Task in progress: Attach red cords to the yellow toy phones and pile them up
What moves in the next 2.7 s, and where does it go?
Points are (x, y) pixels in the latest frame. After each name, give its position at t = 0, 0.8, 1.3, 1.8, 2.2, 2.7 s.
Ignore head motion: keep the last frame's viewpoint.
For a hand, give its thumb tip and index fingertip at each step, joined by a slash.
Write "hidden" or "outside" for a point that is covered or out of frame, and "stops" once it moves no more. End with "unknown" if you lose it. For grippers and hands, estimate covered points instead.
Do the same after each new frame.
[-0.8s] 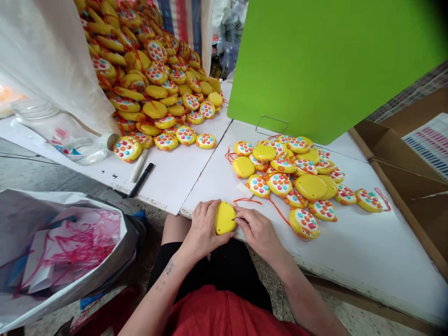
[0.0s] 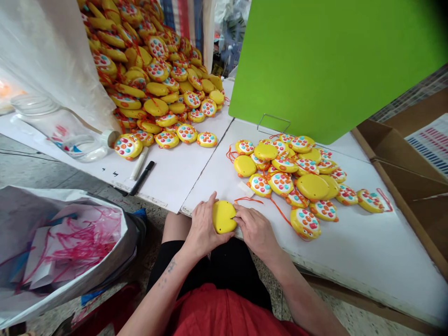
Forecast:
yellow toy phone: (225, 217) (225, 218) (225, 218) (224, 217) (267, 188) (303, 146)
flat red blade tool: (235, 218) (235, 218) (235, 219) (249, 211) (267, 217) (267, 217)
left hand: (231, 232)/(217, 194) (232, 233)/(219, 192) (232, 233)/(220, 192) (231, 233)/(217, 193) (234, 216)/(228, 182) (212, 154)/(208, 139)
right hand: (238, 218)/(234, 219) (238, 218)/(235, 219) (238, 216)/(235, 216) (254, 208)/(248, 200) (276, 189)/(277, 179) (216, 202)/(221, 210)

